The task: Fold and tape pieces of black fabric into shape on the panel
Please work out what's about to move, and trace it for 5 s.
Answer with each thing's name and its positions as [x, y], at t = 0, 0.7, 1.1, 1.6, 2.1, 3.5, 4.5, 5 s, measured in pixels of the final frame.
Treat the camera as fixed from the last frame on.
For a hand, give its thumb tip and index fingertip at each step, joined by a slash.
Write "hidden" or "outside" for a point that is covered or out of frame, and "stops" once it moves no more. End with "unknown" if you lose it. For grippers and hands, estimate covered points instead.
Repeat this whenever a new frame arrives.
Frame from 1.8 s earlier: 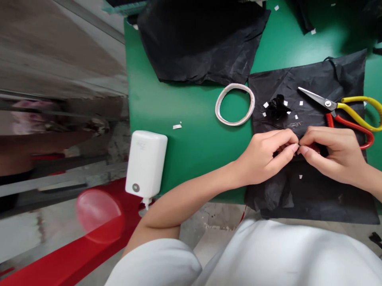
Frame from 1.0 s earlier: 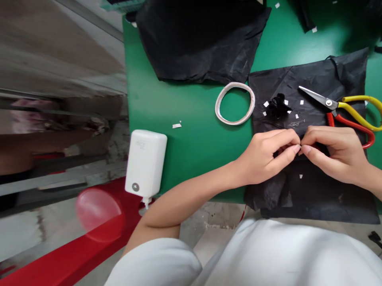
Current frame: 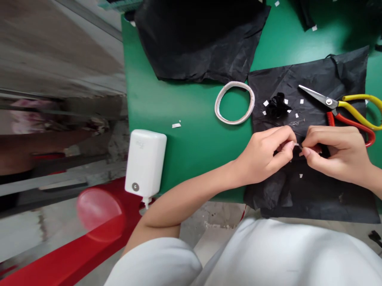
short black fabric strip: [298, 151] [313, 143] [315, 143] [309, 141] [306, 144] [305, 149] [302, 148] [305, 145]
left hand: [295, 145]/[293, 154] [297, 155]/[304, 138] [300, 160]/[313, 165] [309, 151]/[295, 155] [309, 147]/[293, 159] [310, 154]/[294, 168] [305, 156]/[290, 165] [304, 154]/[293, 154]
right hand: [302, 152]/[308, 161] [318, 140]/[320, 151] [318, 135]/[321, 147] [313, 143]/[317, 150] [310, 148]/[313, 154] [305, 155]/[307, 164] [301, 151]/[309, 158] [305, 144]/[323, 155]

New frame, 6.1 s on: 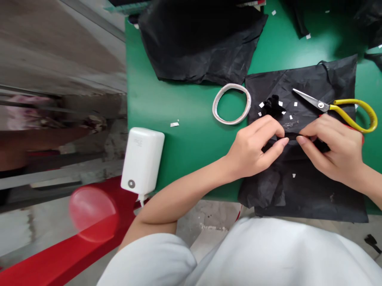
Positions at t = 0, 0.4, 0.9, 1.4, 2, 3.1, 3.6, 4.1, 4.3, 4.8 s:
white tape roll: [232, 104] [232, 104] [232, 98] [249, 85] [246, 86] [265, 112] [262, 114] [241, 104] [236, 111] [236, 111]
scissors with red and yellow handles: [329, 109] [329, 109] [329, 109] [329, 110] [343, 107] [320, 125] [328, 115] [329, 102] [326, 103] [323, 105]
short black fabric strip: [292, 137] [284, 137] [284, 138] [286, 140] [286, 140] [286, 140] [286, 140] [286, 140] [286, 140] [293, 150]
left hand: [286, 141]/[281, 143] [258, 121]/[265, 105] [244, 113]/[253, 100] [260, 107]/[263, 92] [263, 110]/[261, 91] [277, 134]/[285, 127] [272, 128]/[274, 128] [254, 112]/[260, 105] [272, 124]/[277, 127] [286, 148]/[294, 149]
right hand: [300, 139]/[301, 145] [293, 142]/[297, 144] [299, 140]/[293, 141] [333, 126]/[346, 107] [330, 127]/[343, 114] [320, 130]/[326, 122] [329, 120]/[338, 118] [330, 114]/[342, 102] [326, 117]/[339, 103] [297, 150]/[299, 143]

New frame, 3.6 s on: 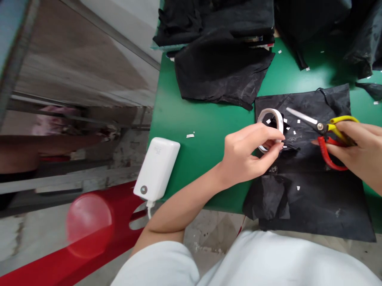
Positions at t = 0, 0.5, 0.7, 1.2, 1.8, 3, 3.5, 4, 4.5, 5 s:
white tape roll: [270, 130] [252, 121] [248, 127] stops
scissors with red and yellow handles: [327, 131] [327, 120] [324, 121] [321, 124] stops
short black fabric strip: [290, 152] [290, 152] [290, 152] [297, 161] [298, 159] hidden hidden hidden hidden hidden
crumpled black fabric strip: [277, 123] [277, 123] [277, 123] [277, 123] [277, 123] [292, 141] [294, 146] [295, 148] [297, 147] [297, 152]
left hand: [279, 141]/[281, 141] [263, 128]/[268, 122] [279, 138]/[283, 140] [290, 159]/[297, 160] [295, 160]/[298, 158] [289, 149]/[295, 133] [298, 154]/[287, 149] [297, 157]/[290, 154] [293, 157]/[295, 157] [296, 161]/[296, 162]
right hand: [328, 136]/[336, 134] [329, 130]/[339, 120] [326, 132]/[336, 121] [300, 162]/[302, 155] [302, 156]/[299, 163] [302, 153]/[305, 158] [301, 155]/[303, 159] [302, 154]/[304, 159] [301, 156]/[304, 162] [300, 158]/[301, 161]

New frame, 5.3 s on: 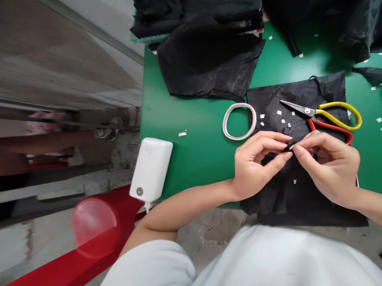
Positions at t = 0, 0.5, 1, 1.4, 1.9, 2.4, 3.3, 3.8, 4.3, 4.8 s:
left hand: [291, 157]/[290, 154] [289, 152]/[287, 153] [291, 154]/[287, 153] [292, 155]/[288, 158] [287, 151]/[283, 160] [288, 154]/[284, 165] [290, 157]/[285, 166] [293, 163]/[288, 166] [293, 159]/[287, 166] [290, 155]/[289, 154]
right hand: [293, 151]/[296, 155] [292, 155]/[299, 155] [296, 148]/[296, 157] [295, 149]/[298, 154] [292, 151]/[286, 155] [293, 154]/[289, 160] [293, 155]/[293, 161] [292, 157]/[293, 161] [293, 158]/[297, 166] [295, 152]/[299, 160]

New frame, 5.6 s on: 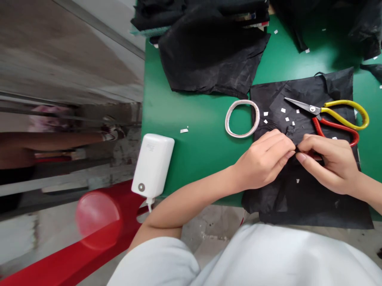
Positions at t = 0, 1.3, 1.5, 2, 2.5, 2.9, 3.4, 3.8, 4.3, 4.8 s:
short black fabric strip: hidden [310, 158] [309, 165] [303, 159] [299, 155] [298, 154] [297, 153] [296, 153] [296, 153] [294, 151]
crumpled black fabric strip: [297, 149] [283, 132] [283, 132] [289, 136] [285, 127] [284, 127] [290, 133] [291, 136] [294, 140] [295, 138]
left hand: [295, 155]/[295, 159] [264, 114]/[261, 124] [260, 114]/[262, 118] [288, 143]/[292, 132] [286, 126]/[284, 128] [281, 127]/[281, 122] [290, 133]/[288, 128] [294, 141]/[283, 132] [294, 143]/[292, 137] [296, 146]/[287, 136]
right hand: [299, 155]/[303, 163] [313, 156]/[324, 164] [312, 160]/[325, 167] [309, 155]/[318, 162] [303, 153]/[312, 160] [302, 152]/[310, 158] stops

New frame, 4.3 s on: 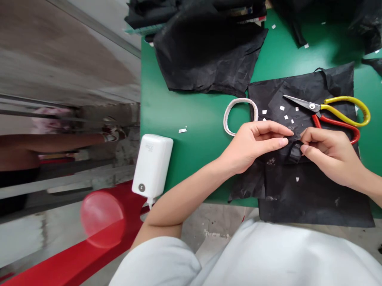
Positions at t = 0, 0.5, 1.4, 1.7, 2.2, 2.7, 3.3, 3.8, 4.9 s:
short black fabric strip: [295, 152] [293, 149] [288, 162] [289, 159] [294, 155] hidden hidden hidden hidden
crumpled black fabric strip: [293, 138] [294, 136] [290, 141] [291, 146] [294, 146] [295, 139] [297, 141] [296, 140] [296, 145]
left hand: [293, 142]/[291, 136] [295, 145]/[286, 135] [293, 137]/[288, 138] [294, 143]/[291, 143] [294, 149]/[293, 145] [300, 145]/[287, 141] [305, 153]/[291, 147] [303, 150]/[290, 145] [303, 160]/[290, 147]
right hand: [301, 148]/[310, 155] [301, 147]/[307, 155] [294, 164]/[296, 171] [295, 158]/[299, 164] [303, 153]/[305, 161] [303, 145]/[304, 153] [302, 143]/[300, 152] [299, 146]/[298, 151] [297, 154]/[297, 162]

